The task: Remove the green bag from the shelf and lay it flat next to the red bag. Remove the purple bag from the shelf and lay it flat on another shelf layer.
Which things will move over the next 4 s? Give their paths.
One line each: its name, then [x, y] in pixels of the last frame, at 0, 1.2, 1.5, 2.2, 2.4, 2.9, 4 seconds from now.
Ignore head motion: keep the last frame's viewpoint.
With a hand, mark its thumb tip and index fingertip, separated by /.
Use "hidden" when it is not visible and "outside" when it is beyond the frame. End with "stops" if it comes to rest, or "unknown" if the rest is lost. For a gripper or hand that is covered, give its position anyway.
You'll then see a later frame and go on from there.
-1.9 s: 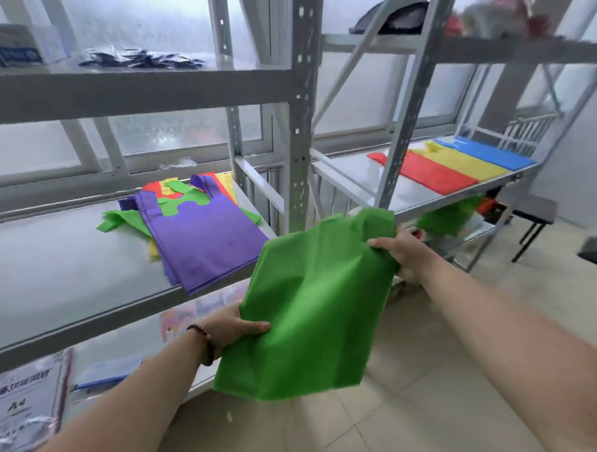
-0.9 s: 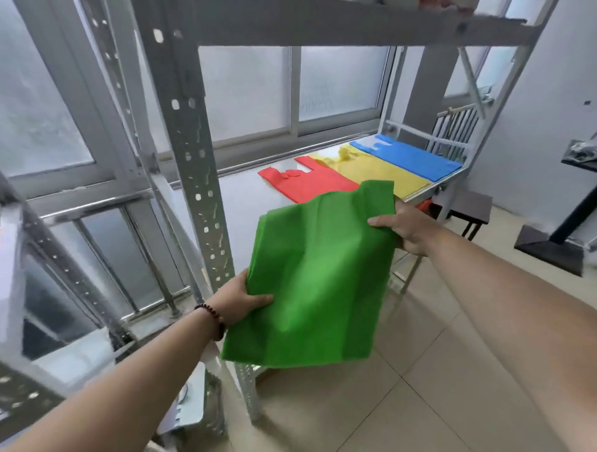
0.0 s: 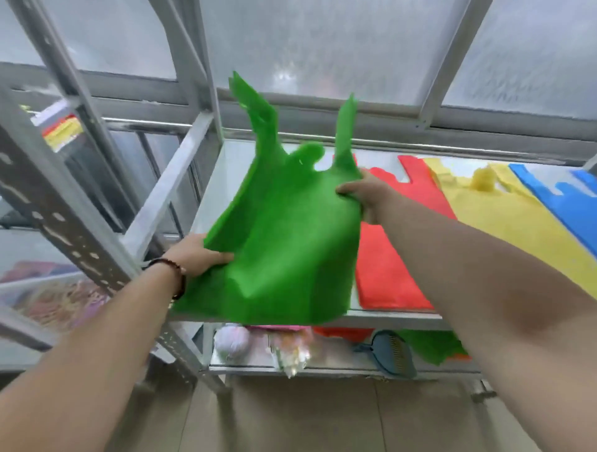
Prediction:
left hand: [236, 254]/[232, 243] [223, 210]/[204, 199] [206, 213]/[185, 189] unknown
right hand: [336, 195]/[327, 180] [322, 185]/[328, 165] [303, 189]/[296, 154] outside outside outside outside

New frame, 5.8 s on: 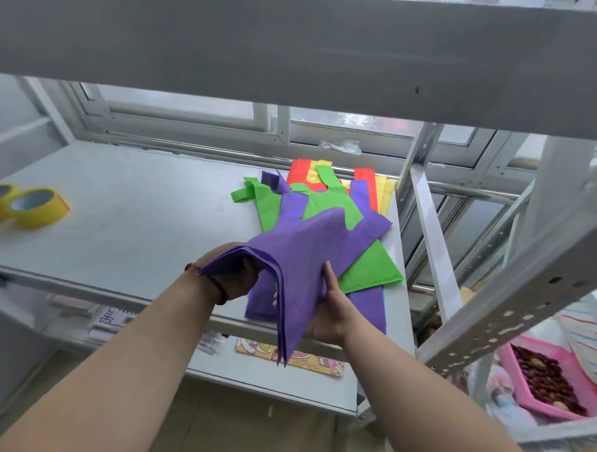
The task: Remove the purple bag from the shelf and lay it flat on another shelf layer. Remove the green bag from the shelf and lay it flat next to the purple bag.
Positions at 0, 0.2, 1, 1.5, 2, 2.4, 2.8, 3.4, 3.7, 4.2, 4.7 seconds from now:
purple fabric bag: hidden [288, 264] [214, 229] [166, 249] [181, 243] [192, 246] [188, 241] stops
green fabric bag: [359, 256] [359, 256] [359, 256] [359, 256] [359, 256] [359, 256] [359, 256] [325, 246] [318, 234] [308, 279] [300, 286]

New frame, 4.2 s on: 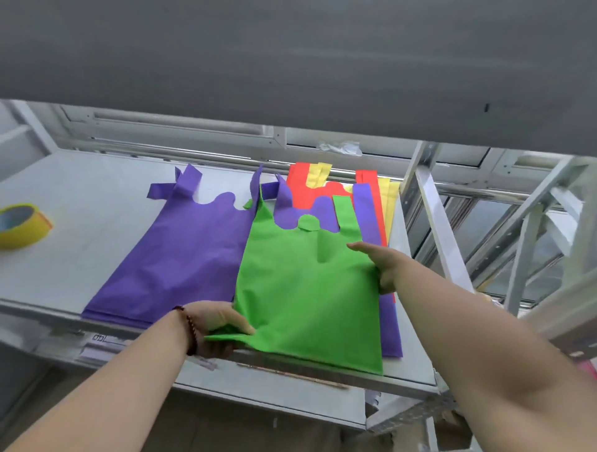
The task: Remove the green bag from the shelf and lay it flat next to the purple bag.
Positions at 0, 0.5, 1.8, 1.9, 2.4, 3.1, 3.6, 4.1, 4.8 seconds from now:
green fabric bag: [312, 294] [303, 302] outside outside outside outside outside outside outside
left hand: [257, 341]/[266, 334] [257, 319]/[265, 313] outside outside outside outside outside outside outside

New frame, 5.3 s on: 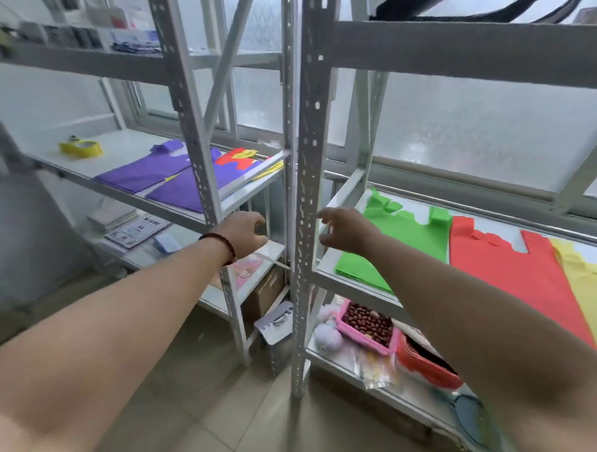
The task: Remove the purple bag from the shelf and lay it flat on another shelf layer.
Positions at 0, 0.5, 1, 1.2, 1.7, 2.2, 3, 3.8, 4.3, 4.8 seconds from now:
purple fabric bag: [191, 186] [191, 186] [191, 186] [191, 186] [191, 186] [191, 186] [196, 182] [190, 169] [181, 192] [163, 151]
left hand: [266, 236]/[263, 219] [99, 249]/[100, 230] [101, 192]/[101, 185] [116, 186]/[116, 182] [146, 175]/[151, 175] [166, 181]/[166, 182] [171, 181]/[160, 188] [156, 176]/[155, 175] [150, 190]/[156, 192] [138, 152]/[149, 148]
right hand: [322, 236]/[317, 220] [168, 238]/[164, 220] [149, 190]/[151, 178] [158, 185]/[162, 176] [184, 184]/[197, 181] [195, 192]/[208, 192] [212, 185]/[223, 189] [208, 172]/[208, 183] [214, 180]/[212, 177] [190, 124]/[184, 115]

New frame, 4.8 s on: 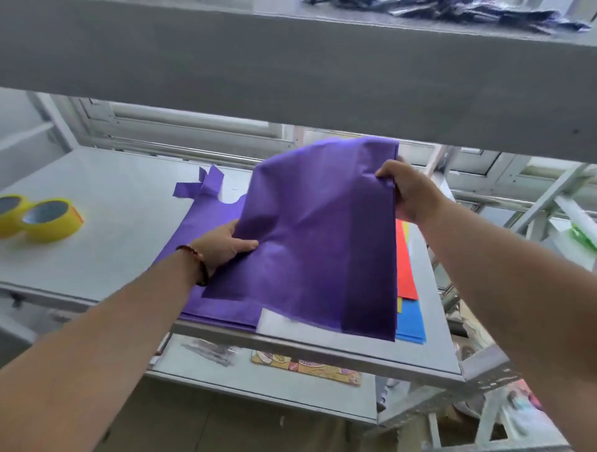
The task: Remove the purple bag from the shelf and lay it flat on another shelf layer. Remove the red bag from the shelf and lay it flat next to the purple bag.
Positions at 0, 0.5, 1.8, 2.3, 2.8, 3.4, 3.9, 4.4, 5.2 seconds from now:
purple fabric bag: [317, 238] [217, 258] stops
red fabric bag: [405, 266] [405, 266] [405, 266] [350, 240] [326, 268] [316, 284] [319, 282] [310, 298] outside
left hand: [255, 247]/[265, 228] [163, 265]/[162, 267] [304, 249]/[306, 256] [320, 266]/[323, 262] [283, 290]/[286, 290] [288, 285]/[289, 294] [285, 291]/[292, 294] [245, 361]/[272, 327] outside
right hand: [375, 178]/[372, 163] [273, 229]/[280, 220] [397, 269]/[394, 270] [404, 262]/[406, 268] [375, 247]/[379, 266] [366, 252]/[379, 251] [371, 255]/[371, 257] [369, 263]/[363, 264] unknown

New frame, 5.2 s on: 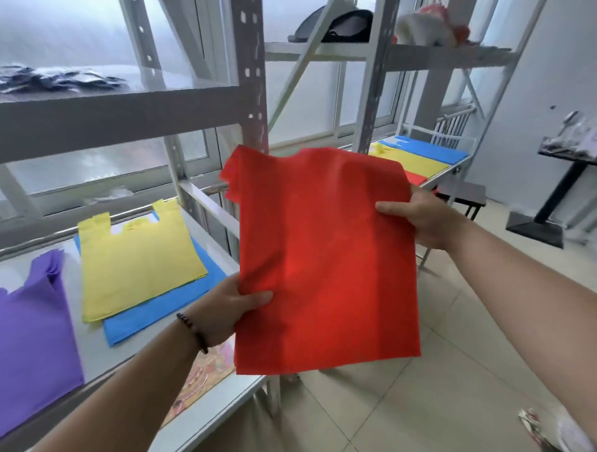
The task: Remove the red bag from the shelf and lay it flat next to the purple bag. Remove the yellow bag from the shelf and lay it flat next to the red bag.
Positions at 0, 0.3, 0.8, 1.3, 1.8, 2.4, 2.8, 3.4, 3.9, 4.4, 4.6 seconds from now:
red fabric bag: [326, 261] [402, 263] [441, 241] [407, 206] [358, 181] [334, 220] [327, 232] [327, 232] [327, 232] hidden hidden
left hand: [275, 305]/[282, 280] [391, 270]/[382, 249] [461, 222]/[456, 204] [447, 167]/[428, 167] [426, 141]/[402, 144] [382, 183]/[375, 187] [377, 174]/[369, 177] [405, 166]/[390, 165] [458, 200]/[440, 198] [420, 283]/[391, 286] [348, 305]/[317, 312]
right hand: [372, 205]/[367, 188] [473, 205]/[465, 196] [521, 178]/[515, 170] [463, 143]/[457, 138] [417, 122]/[413, 114] [388, 164]/[388, 161] [393, 153]/[388, 153] [396, 148]/[382, 144] [415, 172]/[402, 172] [366, 237]/[346, 240] [315, 254]/[293, 257]

